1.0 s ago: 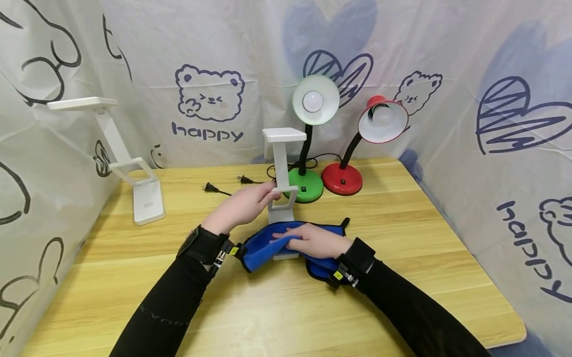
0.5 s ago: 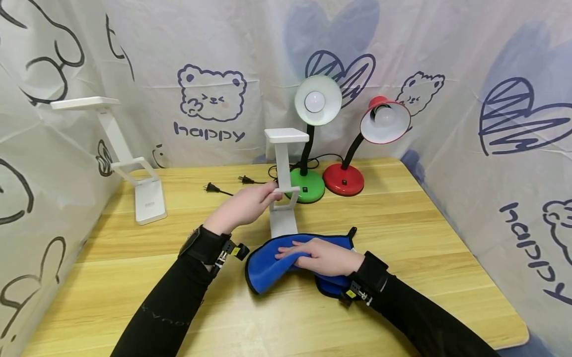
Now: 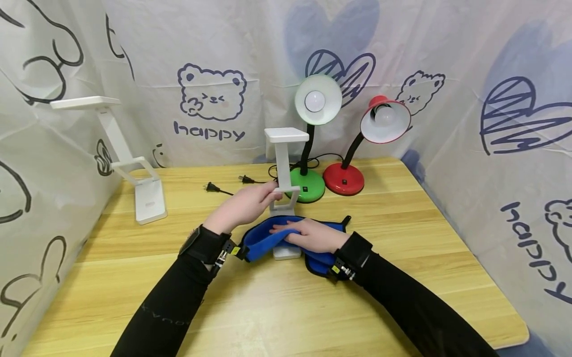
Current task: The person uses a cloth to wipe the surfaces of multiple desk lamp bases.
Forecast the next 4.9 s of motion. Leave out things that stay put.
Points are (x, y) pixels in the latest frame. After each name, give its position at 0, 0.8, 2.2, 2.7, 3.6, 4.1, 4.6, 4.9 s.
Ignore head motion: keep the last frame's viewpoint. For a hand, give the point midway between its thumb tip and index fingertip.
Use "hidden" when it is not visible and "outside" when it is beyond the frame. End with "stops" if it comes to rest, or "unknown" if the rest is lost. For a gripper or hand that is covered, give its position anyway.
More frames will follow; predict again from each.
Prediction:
blue cloth with black trim: (290, 238) (286, 233) (285, 230) (289, 251) (287, 235) (286, 229) (290, 254) (291, 257)
right hand: (275, 234) (271, 231) (273, 223) (279, 248) (274, 227) (274, 223) (280, 252) (282, 254)

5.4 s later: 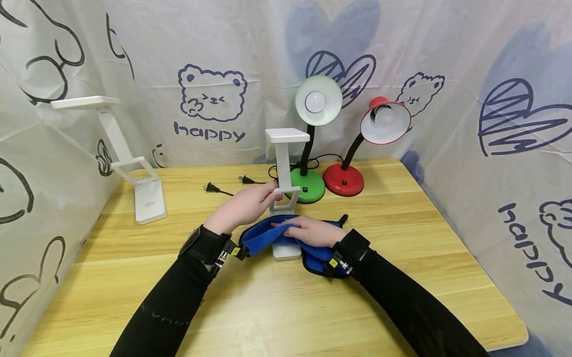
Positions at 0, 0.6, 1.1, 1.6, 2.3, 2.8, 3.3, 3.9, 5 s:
blue cloth with black trim: (287, 236) (284, 229) (291, 259) (289, 249) (286, 228) (289, 239) (294, 262) (288, 237) (291, 254)
right hand: (274, 229) (273, 223) (281, 253) (279, 243) (274, 219) (277, 234) (284, 258) (276, 230) (281, 246)

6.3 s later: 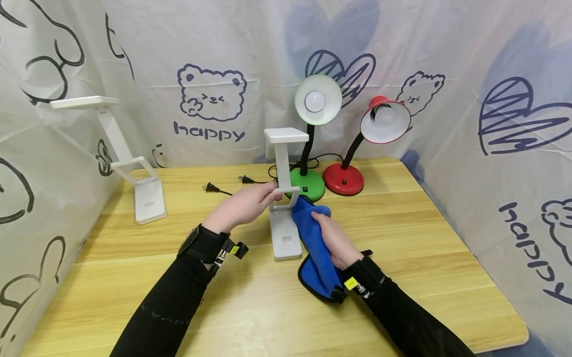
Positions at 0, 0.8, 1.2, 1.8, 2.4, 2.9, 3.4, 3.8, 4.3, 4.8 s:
blue cloth with black trim: (316, 249) (301, 239) (303, 249) (307, 267) (301, 236) (308, 271) (304, 257) (301, 235) (308, 266) (309, 268)
white folding desk lamp: (284, 188) (273, 190) stops
left hand: (276, 197) (267, 198) stops
right hand: (313, 212) (301, 204) (297, 218) (303, 232) (298, 208) (303, 236) (301, 222) (297, 207) (302, 232) (303, 233)

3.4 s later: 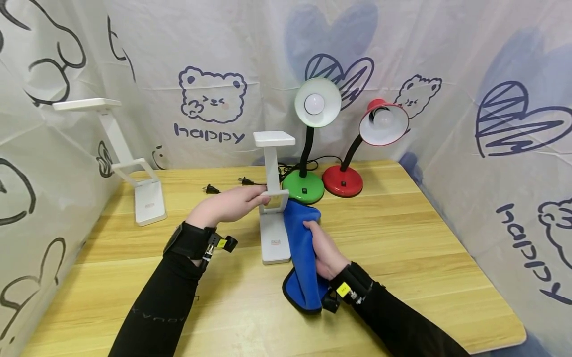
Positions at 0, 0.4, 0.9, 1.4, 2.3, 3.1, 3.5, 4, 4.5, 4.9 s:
blue cloth with black trim: (304, 258) (301, 236) (308, 267) (309, 269) (304, 229) (301, 221) (299, 221) (297, 219) (305, 220) (295, 219)
right hand: (301, 223) (297, 208) (302, 233) (303, 234) (282, 196) (275, 193) (270, 193) (273, 192) (279, 195) (273, 191)

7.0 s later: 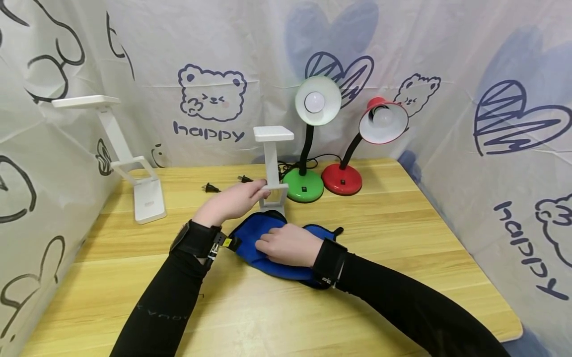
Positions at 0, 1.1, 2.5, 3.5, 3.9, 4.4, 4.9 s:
blue cloth with black trim: (282, 252) (278, 253) (290, 255) (271, 244) (281, 227) (285, 261) (279, 241)
right hand: (263, 251) (259, 254) (277, 255) (245, 229) (242, 223) (251, 259) (246, 237)

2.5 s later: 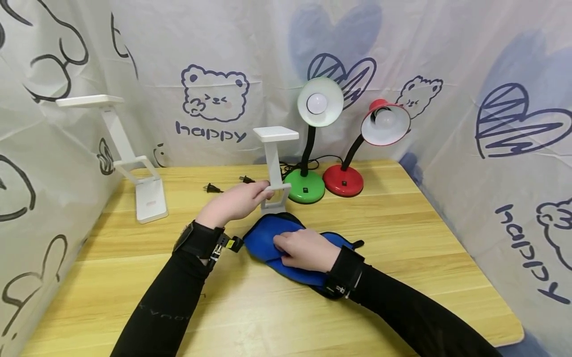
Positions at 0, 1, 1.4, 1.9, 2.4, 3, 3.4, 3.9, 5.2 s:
blue cloth with black trim: (291, 256) (272, 245) (282, 228) (287, 262) (281, 242) (285, 252) (293, 268) (277, 250) (284, 265)
right hand: (279, 256) (247, 230) (244, 223) (252, 260) (248, 238) (249, 249) (254, 260) (247, 218) (252, 223)

